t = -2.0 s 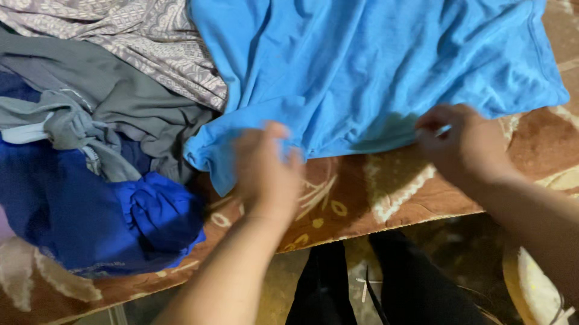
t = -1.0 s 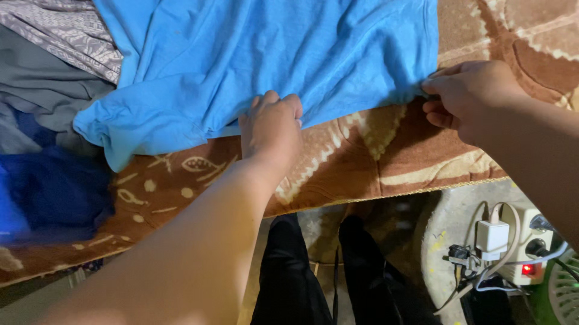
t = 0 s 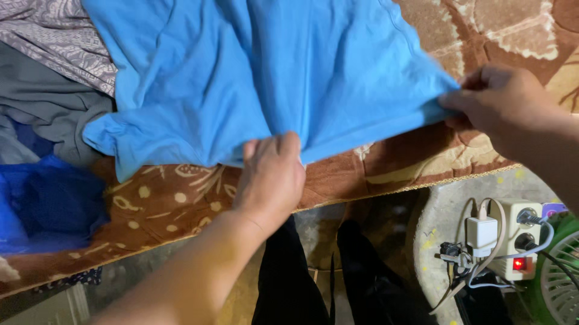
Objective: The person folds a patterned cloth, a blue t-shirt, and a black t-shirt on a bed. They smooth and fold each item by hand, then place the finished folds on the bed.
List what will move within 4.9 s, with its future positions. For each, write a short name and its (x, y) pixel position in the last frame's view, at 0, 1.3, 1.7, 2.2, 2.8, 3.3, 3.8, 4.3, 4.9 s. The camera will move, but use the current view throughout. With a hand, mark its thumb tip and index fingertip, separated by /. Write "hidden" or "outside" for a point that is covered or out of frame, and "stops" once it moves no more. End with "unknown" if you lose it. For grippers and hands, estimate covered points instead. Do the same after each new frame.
light blue t-shirt: (267, 63) (256, 62) (276, 60) (363, 50) (354, 61) (360, 38) (349, 14) (324, 36) (237, 53)
left hand: (297, 157)/(296, 148) (400, 107)/(395, 102) (493, 79)/(489, 73) outside (335, 21)/outside outside (302, 62)/(296, 18) (209, 129)/(186, 122) (138, 115)/(153, 113)
right hand: (445, 99)/(455, 97) (391, 46)/(386, 65) (444, 36)/(451, 34) outside outside outside (348, 34)/outside (276, 145)/(260, 101) (182, 147)/(193, 131)

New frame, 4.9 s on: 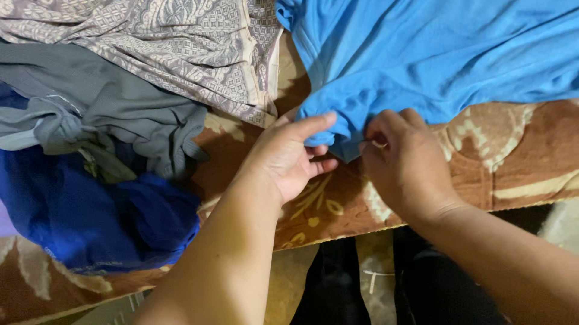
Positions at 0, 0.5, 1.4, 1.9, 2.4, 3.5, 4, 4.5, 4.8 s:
light blue t-shirt: (443, 36) (427, 74) (379, 108) (377, 125) (386, 135) (379, 124) (406, 76) (424, 40) (457, 49)
left hand: (328, 111)/(327, 110) (249, 41)/(251, 36) (338, 156)/(337, 150) (328, 183)/(315, 184) (300, 96)/(282, 89) (246, 116)/(224, 115) (287, 207)/(285, 197) (303, 200)/(309, 197) (289, 210)/(291, 203)
right hand: (362, 149)/(374, 130) (370, 185)/(371, 181) (414, 123)/(412, 120) (408, 172)/(436, 171) (319, 206)/(337, 182) (303, 231)/(315, 223) (328, 222)/(334, 219) (409, 147)/(390, 151) (555, 106)/(535, 109)

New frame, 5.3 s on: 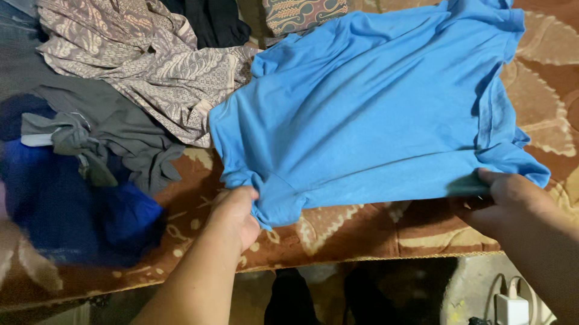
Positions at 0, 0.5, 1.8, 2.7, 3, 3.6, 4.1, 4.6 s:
light blue t-shirt: (375, 117) (388, 109) (392, 109) (366, 87) (351, 79) (347, 85) (335, 89) (345, 92)
left hand: (258, 182)/(262, 176) (273, 161)/(277, 148) (243, 172)/(253, 170) (224, 147)/(215, 144) (191, 129)/(190, 127) (199, 159)/(193, 150) (188, 141)/(186, 139) (201, 162)/(186, 155)
right hand: (490, 166)/(484, 172) (517, 164)/(503, 162) (560, 186)/(554, 183) (390, 143)/(383, 147) (371, 137)/(366, 141) (371, 140)/(370, 144) (370, 139)/(367, 145) (383, 150)/(376, 156)

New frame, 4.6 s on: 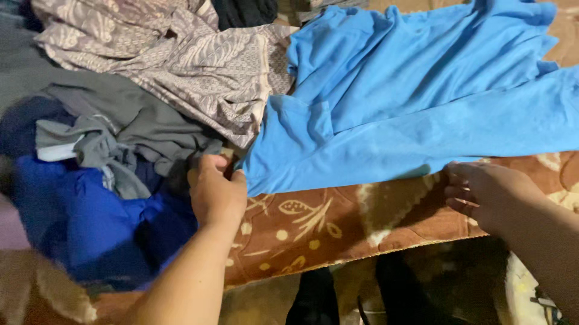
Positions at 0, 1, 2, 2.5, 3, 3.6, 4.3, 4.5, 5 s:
light blue t-shirt: (425, 99) (475, 132) (488, 124) (485, 126) (493, 129) (496, 120) (514, 113) (494, 108) (427, 111)
left hand: (242, 171)/(224, 163) (534, 195)/(512, 168) outside outside outside (419, 141)/(427, 121) (391, 162)/(383, 145) (347, 188)/(346, 164) (259, 165)/(257, 143)
right hand: (454, 167)/(443, 172) outside outside outside outside outside (537, 167)/(538, 152) (464, 193)/(460, 165) (407, 180)/(404, 163)

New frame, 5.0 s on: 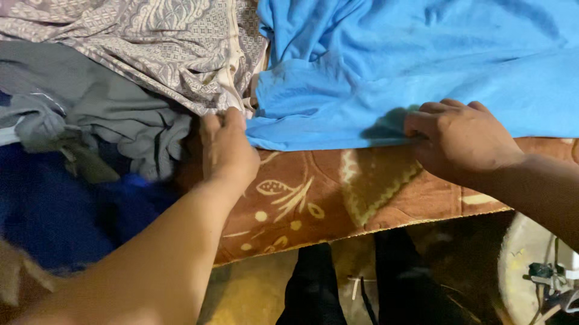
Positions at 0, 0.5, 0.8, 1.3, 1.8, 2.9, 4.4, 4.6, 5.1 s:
light blue t-shirt: (434, 63) (383, 59) (393, 77) (399, 68) (397, 53) (410, 58) (448, 24) (429, 5) (359, 37)
left hand: (247, 143)/(243, 118) (252, 147)/(244, 132) (245, 169)/(231, 155) (263, 105)/(269, 106) (251, 75)/(250, 84) (269, 95)/(270, 85) (220, 37)/(224, 34) (247, 22)/(245, 36) (227, 45)/(221, 45)
right hand: (412, 146)/(408, 127) (349, 146)/(332, 121) (343, 162)/(336, 147) (335, 95)/(338, 100) (353, 55)/(351, 71) (367, 109)/(363, 104) (379, 24)/(373, 7) (337, 53)/(328, 41) (258, 141)/(231, 119)

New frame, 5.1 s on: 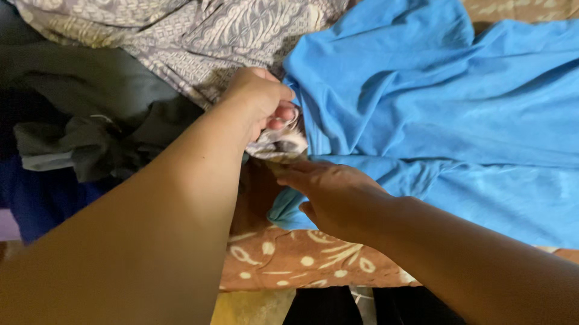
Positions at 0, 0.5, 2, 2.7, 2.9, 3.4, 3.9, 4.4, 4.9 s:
light blue t-shirt: (443, 131) (464, 126) (452, 133) (445, 131) (445, 134) (461, 124) (471, 134) (461, 140) (475, 151)
left hand: (293, 94)/(286, 91) (333, 97)/(315, 95) (304, 103)/(298, 104) (279, 80)/(267, 74) (256, 53)/(259, 48) (340, 153)/(341, 129) (337, 152)/(311, 135) (301, 153)/(292, 150) (269, 171)/(262, 155)
right hand: (305, 208)/(281, 176) (315, 196)/(306, 186) (333, 179)/(321, 172) (313, 190)/(287, 173) (313, 186)/(288, 165) (388, 157)/(395, 136) (416, 151)/(424, 134) (344, 228)/(339, 208) (347, 241)/(342, 231)

